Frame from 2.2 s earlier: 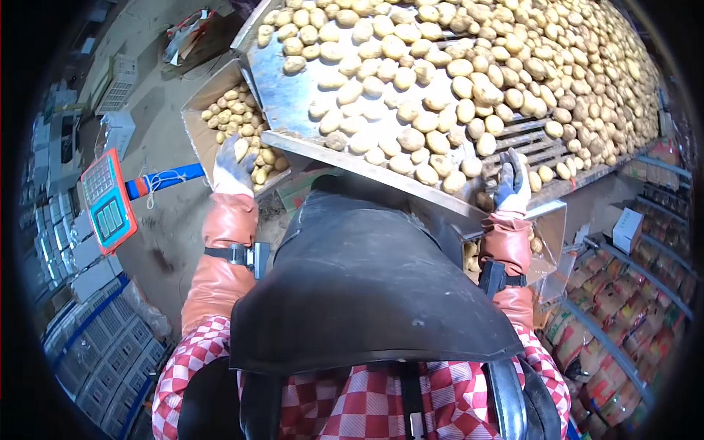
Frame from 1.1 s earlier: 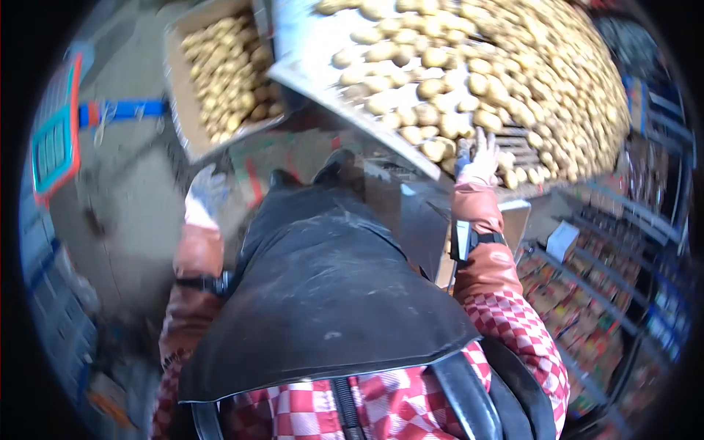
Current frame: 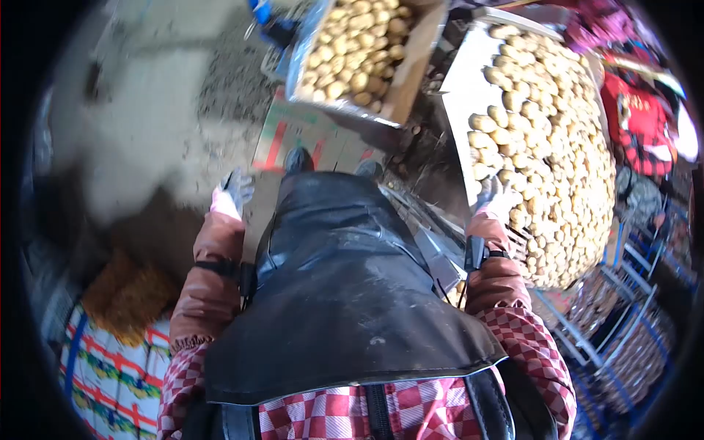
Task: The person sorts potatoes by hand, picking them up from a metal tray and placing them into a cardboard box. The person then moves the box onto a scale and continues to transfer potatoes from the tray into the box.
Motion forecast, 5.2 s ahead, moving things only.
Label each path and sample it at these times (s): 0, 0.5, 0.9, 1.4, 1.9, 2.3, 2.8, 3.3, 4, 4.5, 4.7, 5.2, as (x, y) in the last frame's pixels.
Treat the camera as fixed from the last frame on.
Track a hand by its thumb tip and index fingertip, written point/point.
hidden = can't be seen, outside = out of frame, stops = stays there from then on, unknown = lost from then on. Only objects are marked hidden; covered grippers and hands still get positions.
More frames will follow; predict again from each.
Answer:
small yellow potato: hidden hidden (509, 162) (512, 120) (512, 69) hidden hidden hidden hidden hidden hidden hidden
handful of yellow potatoes: hidden hidden hidden hidden hidden hidden (544, 197) (551, 203) (547, 192) (556, 193) (554, 191) (566, 201)
left hand: (233, 170)/(243, 168) (472, 127)/(472, 119) (508, 166)/(506, 157) (500, 174)/(500, 171) (507, 88)/(519, 74) (534, 133)/(531, 123) (567, 124)/(573, 113) (562, 143)/(565, 141) (552, 111)/(554, 102) (567, 166)/(568, 149) (560, 195)/(561, 177) (549, 138)/(551, 133)
right hand: (491, 185)/(501, 179) (505, 225)/(512, 219) (520, 245)/(525, 241) (530, 229)/(536, 223) (534, 228)/(536, 222) (547, 205)/(551, 200) (555, 195)/(548, 181) (558, 199)/(549, 192) (550, 184)/(549, 173) (559, 184)/(559, 168) (562, 195)/(558, 171) (567, 207)/(569, 191)

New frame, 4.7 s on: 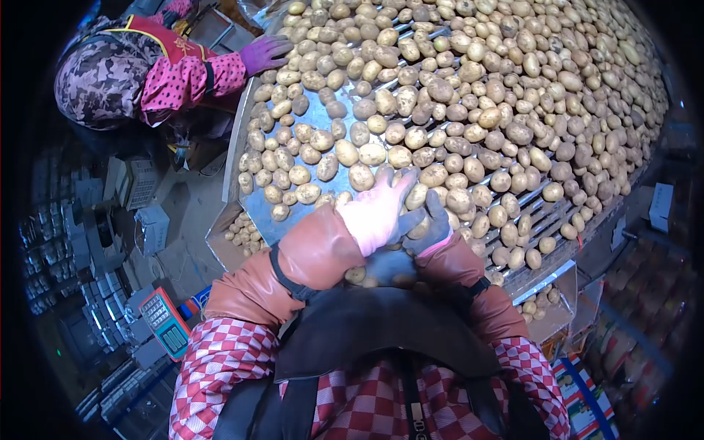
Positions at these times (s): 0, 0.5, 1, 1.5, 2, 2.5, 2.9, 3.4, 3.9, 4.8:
handful of yellow potatoes: (417, 214) (439, 205) (394, 233) (250, 257) hidden hidden hidden hidden hidden hidden
left hand: (423, 212)/(413, 176) (381, 131)/(383, 113) (383, 213)/(385, 187) (229, 249)/(233, 240) (400, 202)/(396, 166) (391, 253)/(401, 231) (403, 254)/(418, 228) (441, 188)/(447, 156) (451, 228)/(456, 221) (440, 246)/(441, 253)
right hand: (441, 189)/(403, 175) (454, 204)/(437, 176) (419, 215)/(389, 202) (277, 268)/(274, 258) (462, 187)/(456, 181) (532, 206)/(534, 192) (530, 229)/(531, 215) (522, 249)/(524, 233) (508, 261)/(513, 249) (545, 228)/(561, 219)

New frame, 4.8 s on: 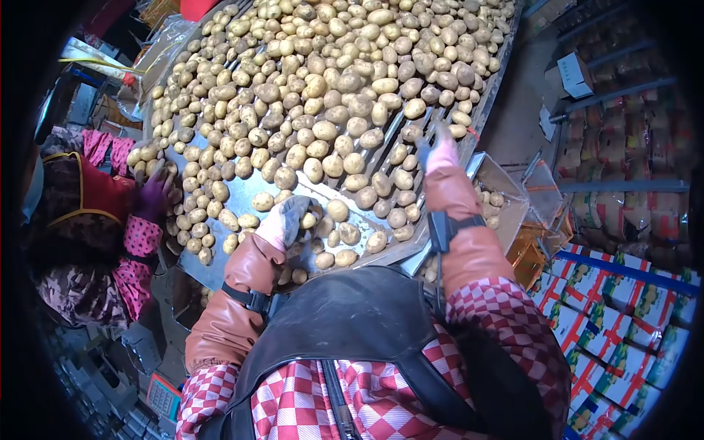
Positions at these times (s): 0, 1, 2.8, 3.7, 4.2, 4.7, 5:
handful of small potatoes: (309, 219) (280, 204) (283, 203) (290, 217) (274, 241) (261, 221) (264, 213)
pair of yellow potatoes: hidden hidden (518, 240) (558, 227) hidden hidden hidden
left hand: (313, 203)/(322, 210) (285, 188)/(295, 194) (293, 217)/(291, 190) (288, 196)/(300, 201) (278, 222)/(279, 206) (266, 206)/(272, 198) (267, 190)/(276, 195)
right hand: (421, 140)/(431, 124) (376, 120)/(376, 110) (531, 239)/(526, 230) (554, 216)/(553, 211) (325, 147)/(321, 133) (327, 100)/(324, 87) (401, 98)/(410, 89)

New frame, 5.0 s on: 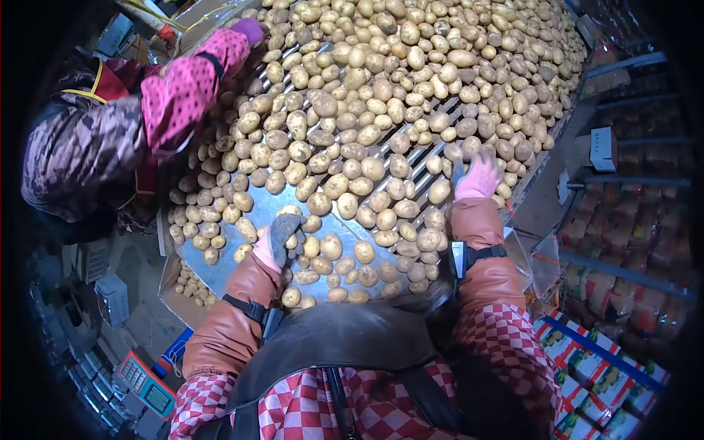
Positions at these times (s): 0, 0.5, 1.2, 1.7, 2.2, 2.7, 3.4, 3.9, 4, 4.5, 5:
handful of small potatoes: (292, 241) (294, 240) (305, 227) (304, 237) (312, 227) (320, 232) (192, 325) hidden hidden hidden hidden
left hand: (300, 219)/(308, 224) (304, 218)/(311, 221) (328, 232)/(326, 190) (317, 219)/(330, 201) (317, 218)/(331, 196) (325, 222)/(329, 198) (179, 322)/(185, 298) (232, 248)/(234, 234) (284, 226)/(284, 210) (329, 241)/(335, 225) (347, 214)/(351, 180)
right hand: (460, 157)/(471, 151) (415, 118)/(413, 105) (315, 208)/(319, 161) (372, 117)/(365, 105) (375, 120)/(374, 108) (338, 218)/(341, 194) (207, 332)/(185, 305) (431, 186)/(429, 178) (448, 179)/(454, 164) (441, 165)/(451, 141) (469, 157)/(459, 135)

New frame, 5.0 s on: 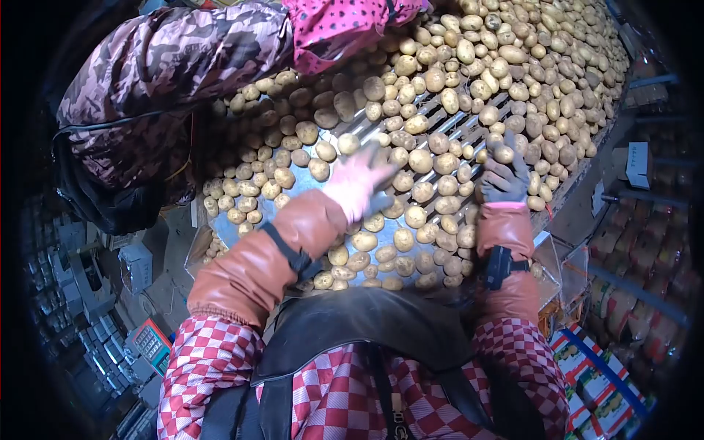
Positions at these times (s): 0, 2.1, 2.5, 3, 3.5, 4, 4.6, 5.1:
handful of dirt-spotted potatoes: (502, 153) (440, 159) (430, 173) (265, 265) hidden hidden hidden hidden
left hand: (392, 200)/(399, 166) (400, 117)/(400, 107) (377, 157)/(387, 155) (274, 261)/(282, 243) (230, 263)/(224, 255) (273, 172)/(279, 149) (379, 237)/(380, 228) (393, 262)/(390, 257)
right hand: (517, 154)/(509, 131) (429, 167)/(422, 151) (411, 183)/(425, 152) (266, 281)/(254, 247) (359, 248)/(358, 240) (496, 250)/(492, 231) (456, 225)/(454, 219) (495, 248)/(512, 236)

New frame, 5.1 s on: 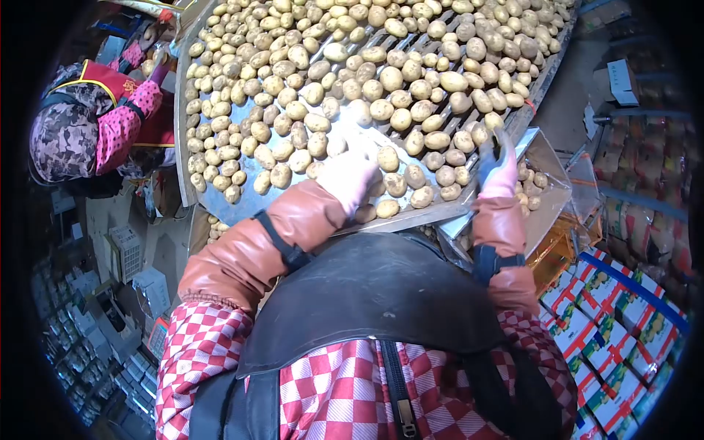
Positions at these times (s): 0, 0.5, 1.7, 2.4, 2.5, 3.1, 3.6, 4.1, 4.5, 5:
handful of small oval potatoes: (353, 152) (362, 155) (322, 150) (335, 148) (335, 147) (336, 147) (335, 147) (356, 103) (346, 128) (322, 148)
oval yellow potato: hidden hidden hidden hidden (530, 65) (528, 66) (473, 68) (387, 83) hidden hidden
left hand: (375, 173)/(372, 171) (373, 165)/(365, 149) (339, 155)/(337, 149) (351, 156)/(352, 150) (352, 154)/(353, 149) (352, 153)/(352, 147) (352, 152)/(353, 149) (348, 82)/(374, 90) (336, 104)/(362, 115) (310, 123)/(334, 132)
right hand: (482, 145)/(495, 127) (476, 107)/(479, 91) (530, 28)/(549, 37) (515, 56)/(511, 47) (528, 71)/(527, 62) (530, 53)/(529, 50) (470, 50)/(474, 41) (404, 88)/(394, 71) (408, 82)/(419, 69) (521, 73)/(527, 61)

